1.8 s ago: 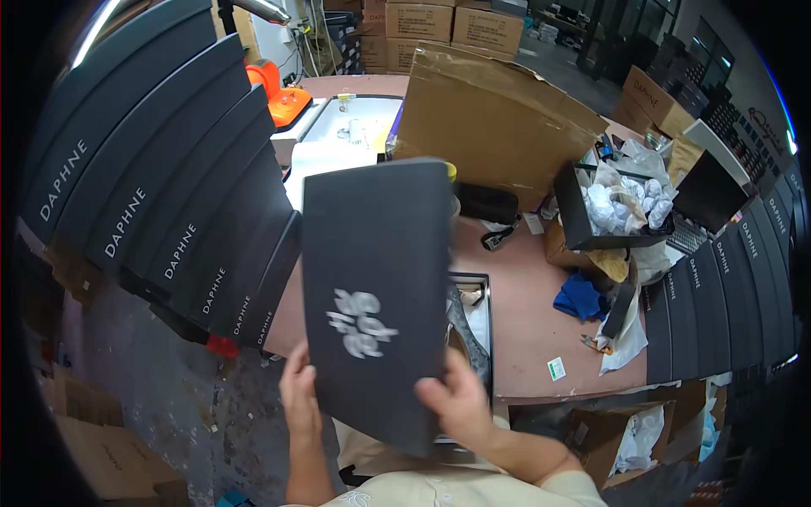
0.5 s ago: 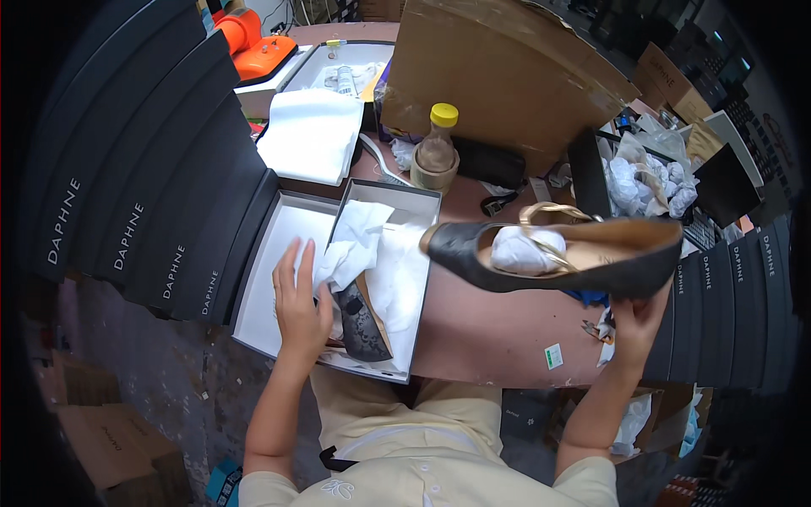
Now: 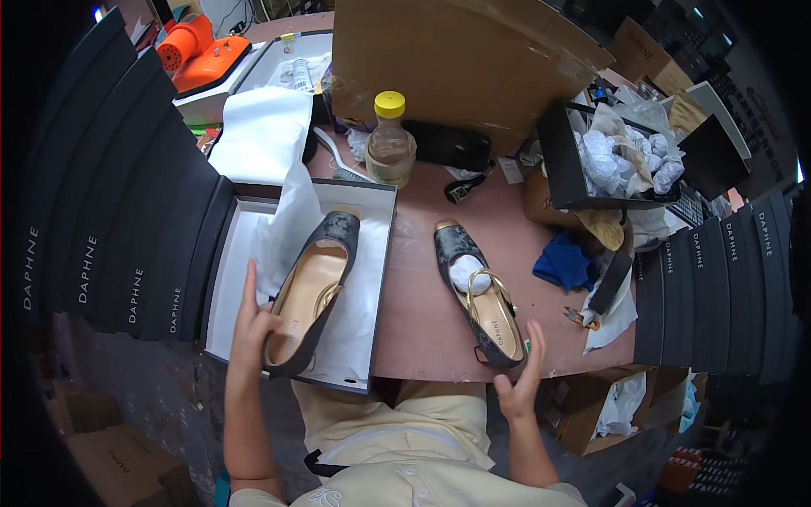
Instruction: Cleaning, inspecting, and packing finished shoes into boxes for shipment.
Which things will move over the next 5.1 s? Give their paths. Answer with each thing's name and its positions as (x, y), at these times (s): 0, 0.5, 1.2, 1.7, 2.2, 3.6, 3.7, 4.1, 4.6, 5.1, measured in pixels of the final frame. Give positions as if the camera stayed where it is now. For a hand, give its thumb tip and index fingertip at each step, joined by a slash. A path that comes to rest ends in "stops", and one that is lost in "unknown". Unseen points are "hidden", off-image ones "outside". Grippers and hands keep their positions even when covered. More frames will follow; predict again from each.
black heeled shoe with gold toe: (479, 294) (476, 297) (484, 317) (484, 317) (484, 317) (484, 317) (484, 317) (484, 317) (484, 317) (514, 285)
black heeled shoe with gold toe: (310, 292) (322, 333) (426, 310) (436, 303) (434, 311) (340, 465) (335, 468) (331, 476) (340, 463) (354, 455)
white tissue paper sheet: (291, 226) (317, 266) stops
white paper stuffing wad: hidden hidden hidden hidden (485, 233) (438, 191) stops
left hand: (273, 320)/(252, 266) (285, 413)/(293, 314) (462, 361)/(404, 318) (481, 360)/(426, 317) (447, 359)/(410, 312) (284, 445)/(340, 432) (279, 448)/(336, 434) (266, 456)/(336, 445) (272, 457)/(338, 434) (291, 453)/(356, 429)
right hand: (490, 365)/(527, 328) (471, 291)/(473, 273) (423, 301)/(438, 295) (428, 265)/(429, 270) (483, 282)/(491, 257) (405, 445)/(412, 396) (396, 449)/(404, 399) (397, 451)/(408, 403) (479, 396)/(477, 357) (508, 343)/(543, 309)

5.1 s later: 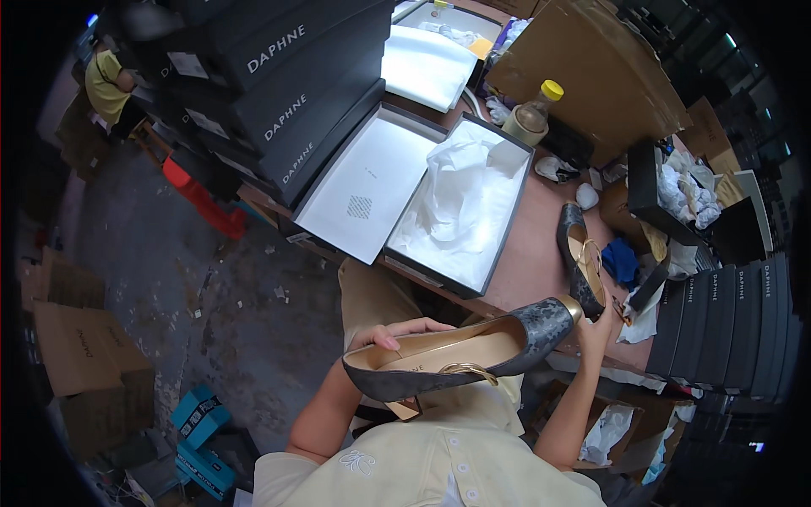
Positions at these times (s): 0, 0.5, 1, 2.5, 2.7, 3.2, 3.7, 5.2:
black heeled shoe with gold toe: (582, 260) (584, 272) (546, 259) (514, 266) (506, 264) (504, 279) (547, 246) (565, 231)
black heeled shoe with gold toe: (459, 351) (484, 285) (475, 249) (423, 258) (429, 263) (427, 270) (437, 268) (398, 261)
left hand: (389, 340)/(452, 334) (443, 349)/(436, 271) (470, 338)/(420, 256) (403, 285)/(464, 287) (428, 291)/(468, 315) (441, 338)/(460, 354) (446, 305)/(452, 338) (372, 299)/(446, 306)
right hand: (572, 302)/(601, 284) (570, 346)/(617, 326) (568, 347)/(591, 338) (564, 326)/(529, 309) (564, 325)/(523, 315) (558, 325)/(526, 344) (569, 312)/(541, 301) (595, 278)/(573, 280)

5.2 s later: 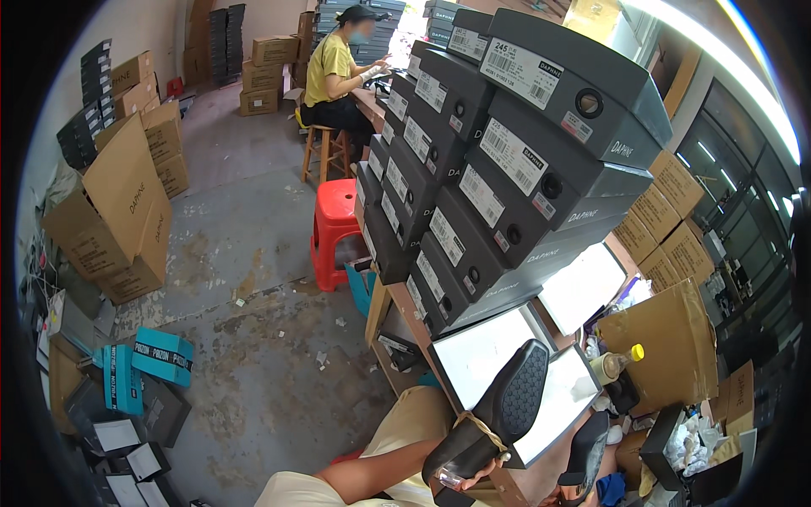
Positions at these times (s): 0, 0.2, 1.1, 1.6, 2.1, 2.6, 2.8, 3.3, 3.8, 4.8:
black heeled shoe with gold toe: (585, 454) (586, 454) (584, 459) (566, 461) (563, 475) stops
black heeled shoe with gold toe: (492, 418) (492, 419) (493, 423) (512, 431) (528, 466) (541, 467) (542, 453) (551, 441) stops
left hand: (453, 431)/(503, 462) (458, 437)/(503, 463) (478, 446)/(503, 462) (499, 455)/(519, 464) (509, 466)/(515, 461) (513, 486)/(521, 440) (504, 481)/(510, 415) (512, 482)/(521, 420) stops
right hand: (593, 490)/(577, 486) (595, 489)/(580, 484) (579, 485)/(581, 486) (556, 478)/(575, 469) (521, 481)/(521, 478) (625, 489)/(638, 474) (583, 475)/(586, 456) (525, 468)/(530, 457) (539, 462)/(556, 458) (523, 483)/(526, 462)

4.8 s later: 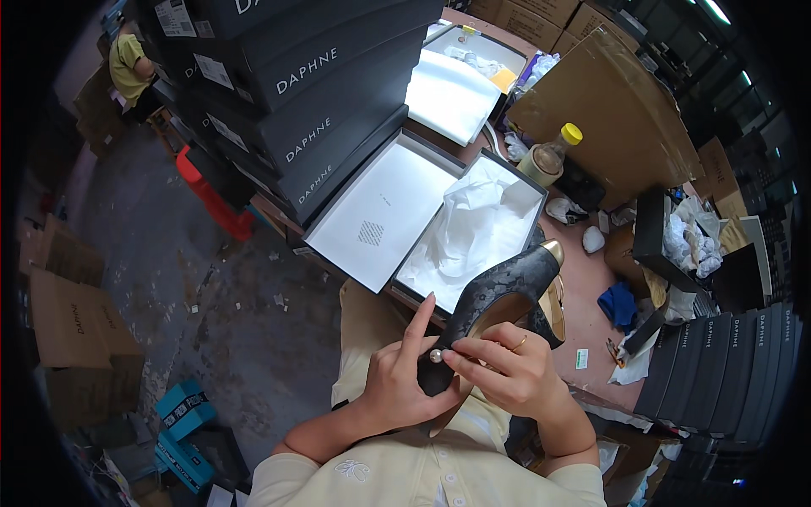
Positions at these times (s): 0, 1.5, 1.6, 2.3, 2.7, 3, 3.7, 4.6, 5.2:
black heeled shoe with gold toe: (551, 314) (543, 297) (543, 295) (561, 278) (560, 284) (547, 289) (544, 325) (586, 326) (589, 318)
black heeled shoe with gold toe: (488, 311) (487, 300) (486, 299) (448, 277) (426, 278) (453, 284) (456, 308) (513, 305) (516, 291)
left hand: (460, 376)/(429, 294) (467, 350)/(438, 295) (464, 349)/(433, 293) (421, 346)/(405, 292) (394, 326)/(404, 289) (416, 306)/(466, 328) (458, 344)/(470, 381) (492, 319)/(530, 324) (499, 286)/(527, 291)
right hand: (472, 375)/(455, 350) (533, 329)/(561, 299) (533, 328)/(561, 298) (532, 371)/(581, 343) (561, 387)/(567, 341) (571, 358)/(541, 337) (573, 386)/(533, 359) (588, 395)/(559, 379) (582, 363)/(567, 350)

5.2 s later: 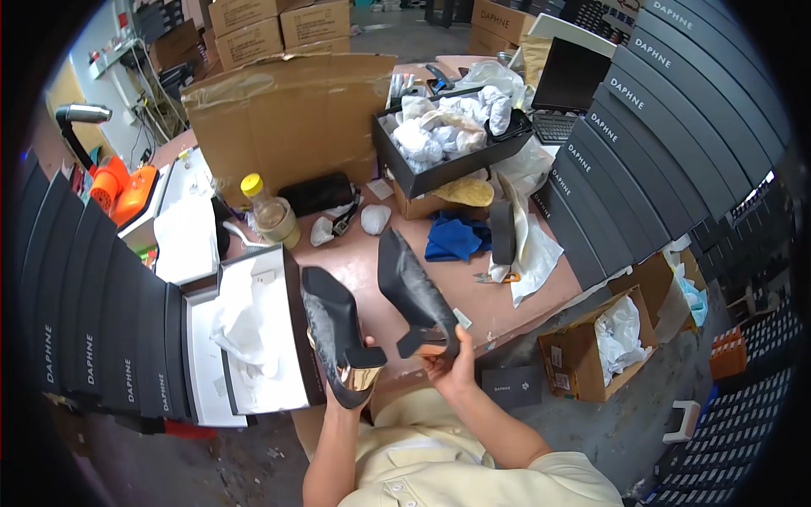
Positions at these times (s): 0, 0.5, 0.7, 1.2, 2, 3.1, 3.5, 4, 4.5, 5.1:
black heeled shoe with gold toe: (416, 294) (401, 303) (401, 303) (401, 303) (410, 294) (418, 346) (409, 343) (412, 372) (412, 376) (407, 379)
white and yellow fleece insole: (517, 209) (517, 209) (517, 203) (562, 256) (296, 188) (291, 133) (288, 190) (413, 310) (420, 300) (419, 309)
clear bottle with yellow cap: (267, 209) (267, 209) (267, 209) (267, 209) (267, 209) (270, 174) (262, 212) stops
left hand: (324, 343)/(348, 324) (320, 396)/(335, 376) (326, 400)/(356, 378) (414, 373)/(405, 370) (399, 329)/(401, 340) (449, 401)/(430, 373) (428, 407)/(405, 379) (415, 429)/(404, 429) (412, 427)/(399, 427) (405, 423)/(394, 427)
right hand: (458, 327)/(435, 329) (530, 242)/(533, 243) (522, 208)/(529, 203) (574, 236)/(557, 244) (305, 201)/(308, 193) (280, 134)/(299, 128) (285, 187)/(300, 189) (425, 318)/(423, 311) stops

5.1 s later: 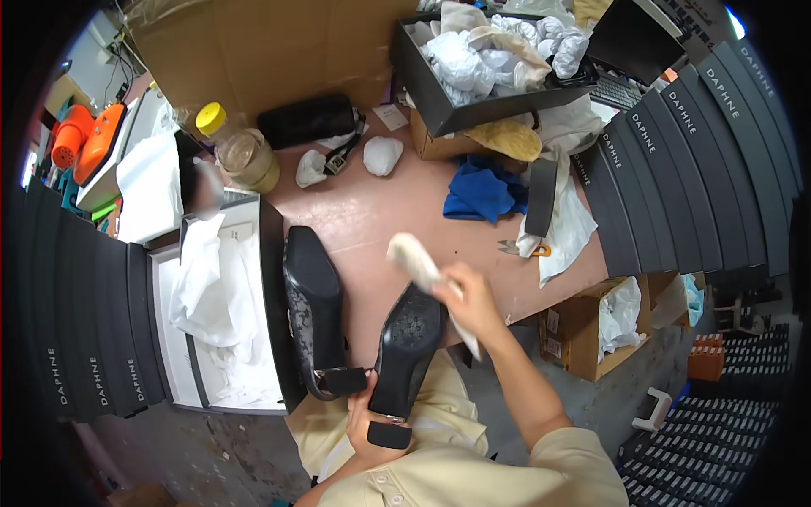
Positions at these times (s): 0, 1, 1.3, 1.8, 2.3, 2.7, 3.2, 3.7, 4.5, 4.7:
black heeled shoe with gold toe: (405, 357) (408, 357) (413, 354) (416, 352) (417, 390) (214, 332) (245, 343) stops
black heeled shoe with gold toe: (314, 311) (314, 311) (314, 311) (314, 311) (314, 311) (314, 311) (365, 344) (398, 368) (397, 368) (392, 367)
white and yellow fleece insole: (431, 285) (395, 323) (413, 289) (392, 333) (534, 224) (405, 269) (412, 289) (382, 339) (406, 345) (396, 363)
left hand: (401, 412)/(389, 419) (408, 417)/(394, 417) (414, 415)/(402, 415) (417, 415)/(402, 413) (377, 465)/(354, 453) (223, 393)/(175, 369) (378, 404)/(348, 392) (396, 424)/(370, 420) (388, 432)/(355, 420) (387, 431)/(352, 419)
right hand: (435, 289)/(438, 282) (429, 338)/(425, 331) (433, 306)/(424, 299) (429, 345)/(420, 337) (524, 225)/(521, 225) (399, 261)/(396, 261) (410, 299)/(410, 296) (415, 330)/(410, 323) (434, 348)/(433, 342) (425, 372)/(425, 365)

